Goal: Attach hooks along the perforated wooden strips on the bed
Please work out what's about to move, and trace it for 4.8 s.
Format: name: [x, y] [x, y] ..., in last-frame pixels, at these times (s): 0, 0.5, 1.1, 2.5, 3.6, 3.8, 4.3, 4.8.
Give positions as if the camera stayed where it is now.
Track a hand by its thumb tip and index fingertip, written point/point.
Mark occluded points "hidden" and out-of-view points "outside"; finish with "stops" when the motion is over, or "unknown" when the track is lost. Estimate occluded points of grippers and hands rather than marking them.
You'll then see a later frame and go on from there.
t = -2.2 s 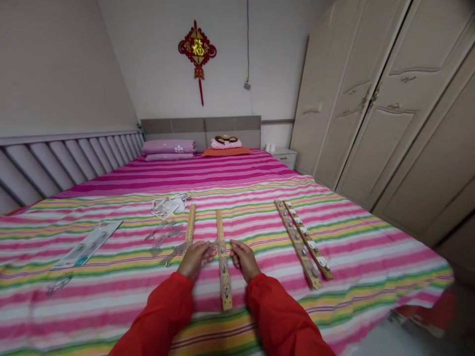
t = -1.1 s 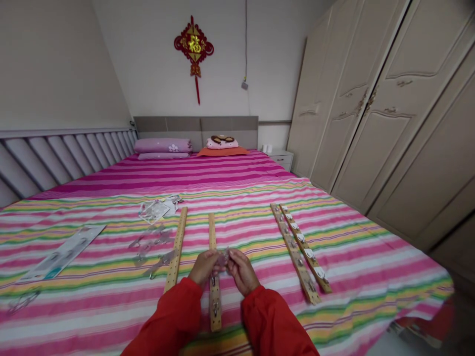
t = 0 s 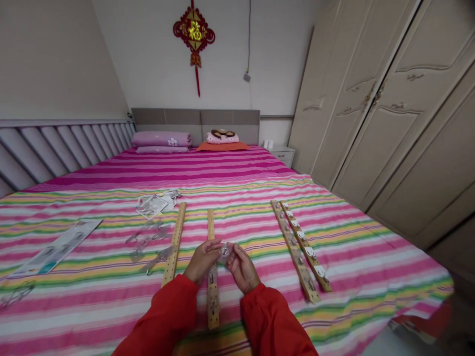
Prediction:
clear adhesive hook: [226, 251] [222, 253] [227, 252] [212, 236] stops
left hand: [225, 252]/[220, 240] [223, 252]/[219, 244] [226, 251]/[225, 249] [211, 238]/[207, 239] [210, 238]/[206, 239] [210, 239]/[206, 239] [211, 240]/[209, 234] [212, 238]/[208, 231]
right hand: [233, 245]/[230, 244] [230, 249]/[227, 248] [229, 252]/[229, 250] [216, 232]/[216, 231] [215, 236]/[215, 233] stops

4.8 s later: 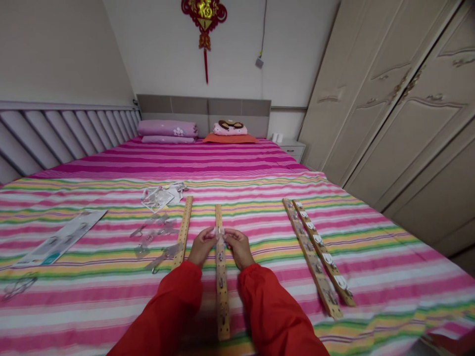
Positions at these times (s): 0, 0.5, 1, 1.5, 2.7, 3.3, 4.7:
clear adhesive hook: [220, 233] [220, 231] [222, 233] [221, 234] [219, 237] [219, 236] [220, 249]
left hand: [220, 238]/[215, 228] [218, 228]/[217, 225] [227, 234]/[221, 235] [221, 234]/[218, 236] [218, 240]/[213, 237] [220, 240]/[220, 231] [218, 237]/[218, 240]
right hand: [224, 236]/[224, 231] [227, 232]/[227, 229] [227, 232]/[226, 233] [227, 232]/[227, 234] [223, 237]/[224, 235] [222, 238]/[219, 231] [226, 246]/[224, 254]

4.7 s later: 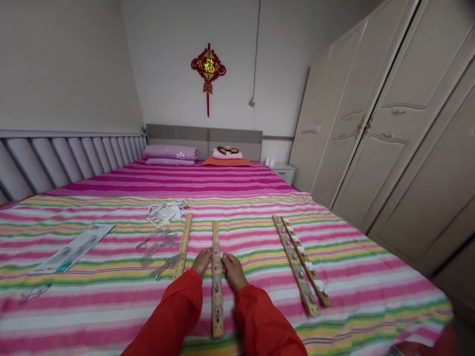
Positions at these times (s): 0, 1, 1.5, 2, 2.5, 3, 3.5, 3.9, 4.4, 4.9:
clear adhesive hook: [157, 273] [157, 273] [157, 272] [173, 265] [192, 257] [219, 259] [221, 254] [223, 252] [221, 241] [220, 246]
left hand: [216, 248]/[215, 251] [206, 272]/[207, 274] [160, 275]/[154, 282] unknown
right hand: [222, 254]/[220, 263] [226, 269]/[226, 281] [226, 269]/[223, 277] [227, 270]/[224, 276] [226, 267]/[224, 270] [225, 257]/[224, 259] [226, 257]/[226, 257] [228, 253]/[229, 250] [225, 244]/[227, 242] [224, 247]/[223, 245]

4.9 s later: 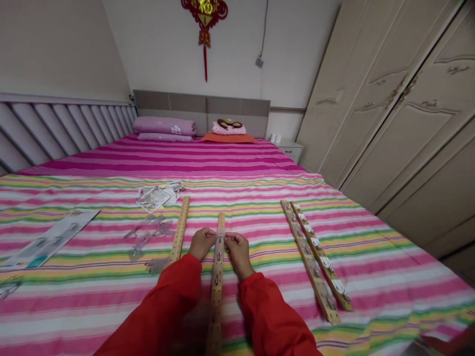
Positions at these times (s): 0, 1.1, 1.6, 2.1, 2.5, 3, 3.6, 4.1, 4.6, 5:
clear adhesive hook: hidden hidden hidden hidden hidden hidden hidden [141, 265] [127, 256] [181, 250]
clear adhesive hook: [155, 266] [155, 266] [155, 266] [155, 266] [155, 266] [152, 271] [147, 271] [144, 276] [142, 282] [142, 282]
left hand: [218, 236]/[216, 237] [220, 238]/[222, 231] [219, 240]/[223, 240] [212, 260]/[213, 258] [155, 276]/[162, 251] [162, 273]/[162, 254] [153, 272]/[158, 259] [150, 270]/[154, 259] [129, 247]/[128, 236] [176, 242]/[184, 233]
right hand: [225, 239]/[224, 236] [224, 238]/[218, 230] [225, 242]/[221, 239] [225, 256]/[221, 263] [231, 261]/[228, 262] [231, 261]/[228, 261] [231, 261]/[228, 260] [231, 261]/[228, 260] [231, 261]/[228, 259] [231, 259]/[230, 257]

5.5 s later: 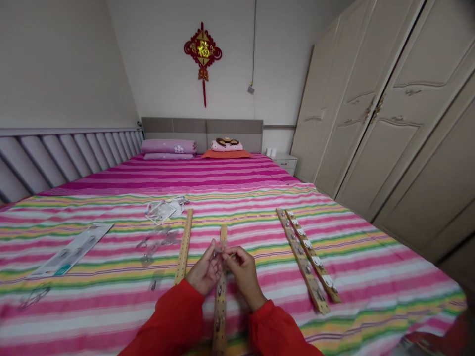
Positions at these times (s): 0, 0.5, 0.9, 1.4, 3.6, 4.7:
clear adhesive hook: [220, 249] [227, 241] [227, 235] [227, 226] [224, 235] [223, 236]
left hand: [215, 239]/[220, 247] [227, 241]/[224, 242] [225, 237]/[223, 236] [227, 226]/[226, 221] [227, 239]/[229, 233] unknown
right hand: [223, 254]/[225, 254] [234, 235]/[234, 239] [232, 236]/[233, 240] [231, 227]/[230, 228] [224, 237]/[219, 234] [236, 274]/[236, 264]

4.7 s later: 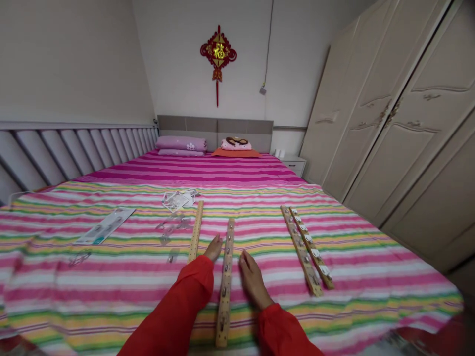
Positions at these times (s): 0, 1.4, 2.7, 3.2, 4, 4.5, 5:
perforated wooden strip with hooks: [226, 278] [250, 261] [287, 249] stops
bare perforated wooden strip: [195, 235] [195, 235] [195, 235] [197, 238] [206, 248] stops
clear adhesive hook: [228, 256] [248, 242] [283, 233] stops
clear adhesive hook: [229, 238] [247, 225] [279, 222] stops
clear adhesive hook: [231, 224] [245, 213] [276, 212] stops
clear adhesive hook: [172, 257] [172, 257] [172, 257] [172, 257] [171, 259] [175, 258] [204, 288]
right hand: [241, 257]/[241, 250] [265, 328]/[258, 315] [282, 304]/[280, 295] [247, 307]/[246, 307] [247, 311]/[246, 310] [244, 310]/[244, 309] [212, 295]/[214, 289]

